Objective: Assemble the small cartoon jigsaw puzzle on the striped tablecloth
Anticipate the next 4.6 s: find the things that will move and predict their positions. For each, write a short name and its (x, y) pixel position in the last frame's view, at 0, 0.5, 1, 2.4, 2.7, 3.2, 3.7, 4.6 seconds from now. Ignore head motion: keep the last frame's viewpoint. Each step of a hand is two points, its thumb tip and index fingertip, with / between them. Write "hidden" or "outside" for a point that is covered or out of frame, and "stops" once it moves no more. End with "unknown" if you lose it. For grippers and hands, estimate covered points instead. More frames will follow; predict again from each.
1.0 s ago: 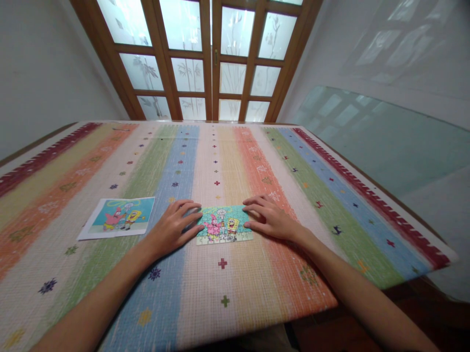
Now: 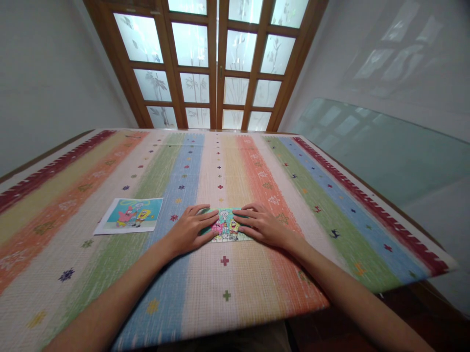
printed cartoon reference picture: (131, 215) (131, 215) (131, 215) (167, 184) (205, 176) (223, 188) (224, 191) (223, 194)
left hand: (217, 231)/(222, 219) (221, 231)/(222, 209) (205, 213)/(207, 195) (144, 185)/(135, 189) (188, 178)/(179, 181) (206, 187)/(199, 190) (204, 194)/(198, 191) (203, 199)/(206, 199)
right hand: (240, 230)/(231, 222) (238, 228)/(230, 214) (250, 213)/(246, 201) (247, 207)/(243, 206) (243, 195)/(240, 196) (243, 196)/(241, 197) (244, 196)/(240, 192) (242, 199)/(237, 196)

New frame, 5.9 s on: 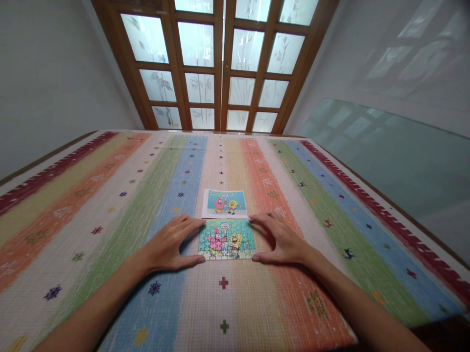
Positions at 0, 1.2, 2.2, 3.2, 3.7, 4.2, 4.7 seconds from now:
right hand: (255, 258)/(248, 220) (257, 263)/(246, 220) (256, 263)/(247, 216) (257, 262)/(245, 220) (256, 264)/(245, 222) (256, 263)/(243, 225) (256, 264)/(246, 234)

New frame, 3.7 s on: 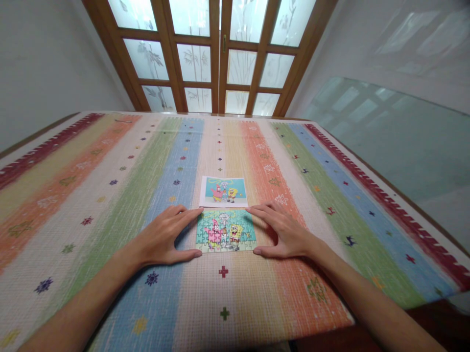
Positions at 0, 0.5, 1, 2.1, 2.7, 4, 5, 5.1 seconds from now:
left hand: (199, 251)/(205, 211) (199, 250)/(205, 212) (198, 245)/(205, 212) (204, 243)/(220, 235) (205, 242)/(220, 234) (210, 249)/(225, 239) (200, 243)/(206, 219) (200, 244)/(207, 219)
right hand: (256, 252)/(245, 211) (256, 251)/(243, 214) (256, 252)/(246, 222) (251, 254)/(236, 234) (252, 256)/(238, 234) (252, 271)/(234, 240) (253, 247)/(247, 208) (253, 247)/(247, 206)

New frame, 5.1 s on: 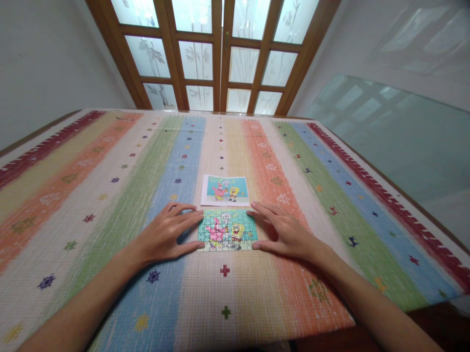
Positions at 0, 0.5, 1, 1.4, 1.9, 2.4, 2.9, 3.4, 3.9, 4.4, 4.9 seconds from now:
assembled cartoon jigsaw puzzle: (227, 229) (227, 229) (227, 229) (227, 229) (227, 229) (227, 229) (227, 230) (254, 227) (288, 217) (287, 196) (284, 189)
left hand: (201, 242)/(208, 218) (200, 243)/(208, 218) (201, 247)/(209, 217) (205, 244)/(209, 215) (204, 227)/(213, 208) (191, 217)/(200, 211) (196, 225)/(197, 226) (199, 227)/(198, 227) (199, 228)/(198, 228) (204, 230)/(211, 218) (213, 235)/(219, 212)
right hand: (255, 246)/(249, 205) (256, 246)/(250, 205) (256, 246)/(249, 206) (252, 245)/(245, 212) (250, 235)/(243, 210) (219, 274)/(215, 239) (209, 271)/(213, 234) (244, 255)/(238, 231) (282, 237)/(272, 220) (284, 211)/(272, 199) (280, 203)/(270, 191)

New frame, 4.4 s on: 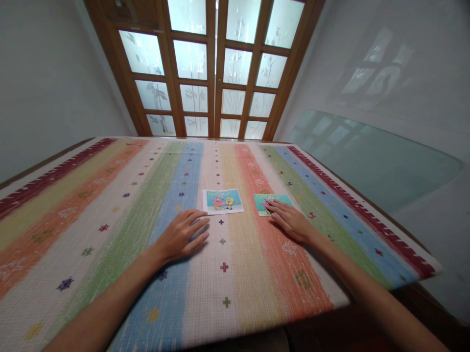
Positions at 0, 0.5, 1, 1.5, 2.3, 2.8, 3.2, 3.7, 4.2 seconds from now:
left hand: (205, 233)/(211, 224) (213, 239)/(218, 219) (213, 235)/(217, 217) (206, 233)/(214, 213) (210, 249)/(222, 230) stops
right hand: (272, 216)/(263, 208) (269, 210)/(261, 202) (268, 210)/(260, 201) (276, 205)/(266, 191) (239, 248)/(228, 230) stops

